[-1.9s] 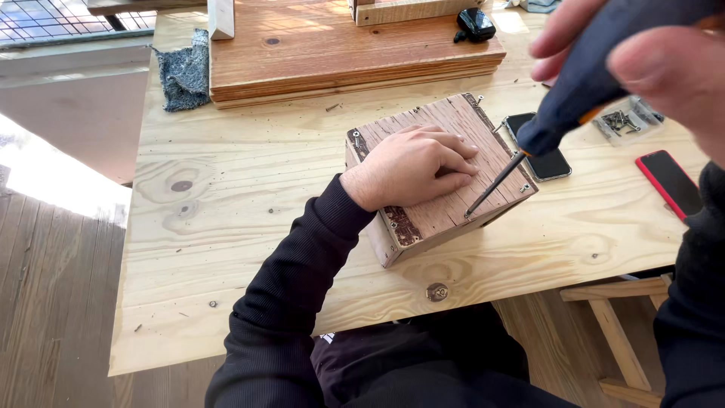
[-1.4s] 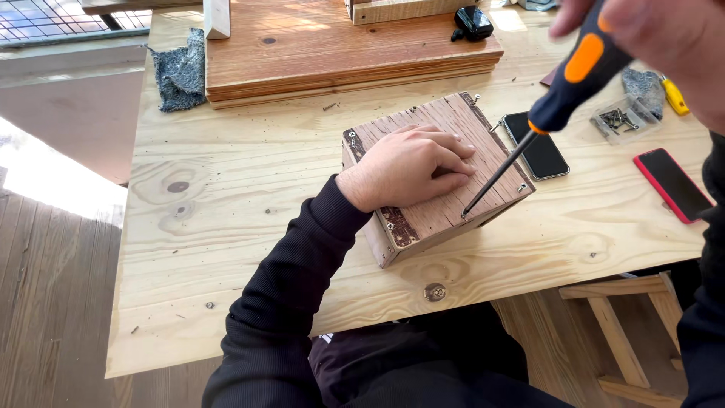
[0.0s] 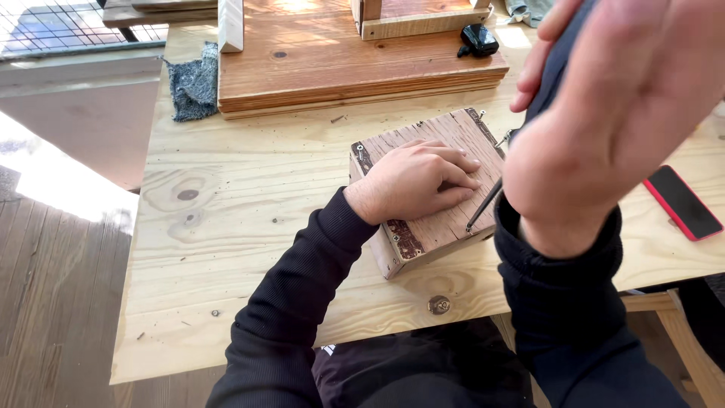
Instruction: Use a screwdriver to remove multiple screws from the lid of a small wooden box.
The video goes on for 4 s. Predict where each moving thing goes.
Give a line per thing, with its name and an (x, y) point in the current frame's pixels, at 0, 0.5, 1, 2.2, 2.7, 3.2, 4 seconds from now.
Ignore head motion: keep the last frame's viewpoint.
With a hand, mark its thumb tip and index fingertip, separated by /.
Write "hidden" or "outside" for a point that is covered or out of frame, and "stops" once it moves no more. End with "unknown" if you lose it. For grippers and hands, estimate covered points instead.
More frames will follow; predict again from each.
black and orange screwdriver: (539, 104) (541, 175) (607, 3) (541, 146) (533, 136) (527, 152) (510, 157)
right hand: (680, 28)/(601, 34) (699, 130)/(681, 110) outside (678, 26)/outside outside outside/(649, 35) (655, 22)/(576, 99)

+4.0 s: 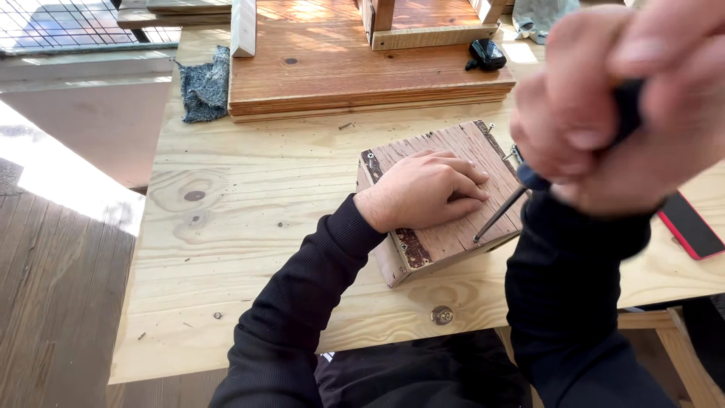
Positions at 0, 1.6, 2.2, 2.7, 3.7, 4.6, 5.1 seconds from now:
black and orange screwdriver: (535, 176) (581, 170) (556, 175) (561, 174) (573, 158) (580, 136) (706, 170)
right hand: (694, 56)/(599, 121) (724, 85)/(680, 75) (721, 66)/(697, 103) (714, 91)/(693, 85) outside/(721, 65) (684, 62)/(569, 109) outside

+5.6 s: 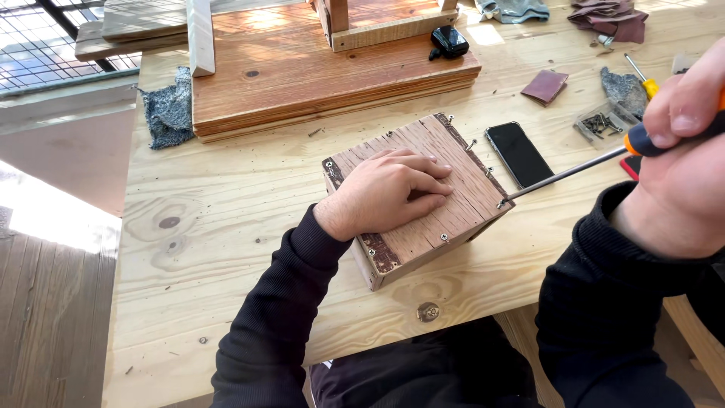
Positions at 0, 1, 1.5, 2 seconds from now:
black and orange screwdriver: (642, 139) (651, 193) (642, 253) (638, 196)
right hand: outside/(706, 123) outside/(710, 212) outside/(724, 315) outside

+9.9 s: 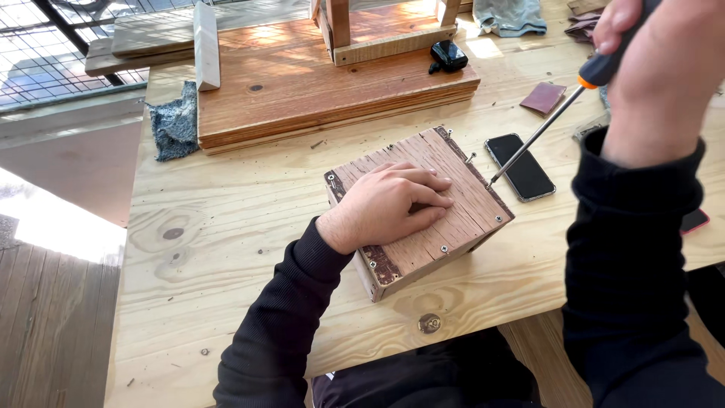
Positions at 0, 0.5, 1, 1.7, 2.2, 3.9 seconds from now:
black and orange screwdriver: (596, 71) (585, 66) (577, 72) (561, 84) (608, 76) (578, 83)

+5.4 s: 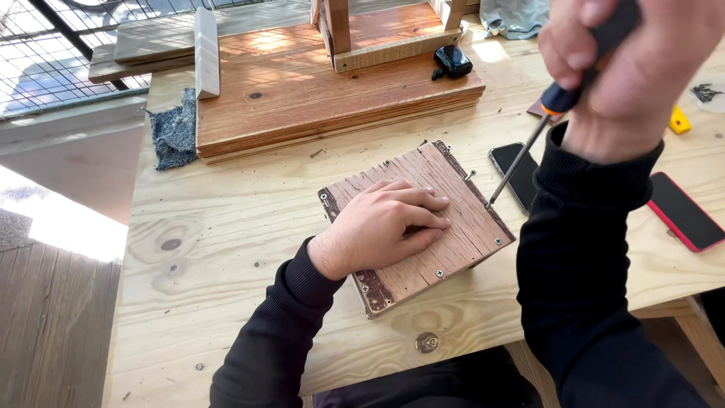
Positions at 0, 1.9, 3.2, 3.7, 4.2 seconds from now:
black and orange screwdriver: (558, 100) (576, 100) (555, 72) (564, 89) (585, 99)
right hand: outside/(601, 16) outside outside outside/(636, 15) (704, 15)/(701, 47)

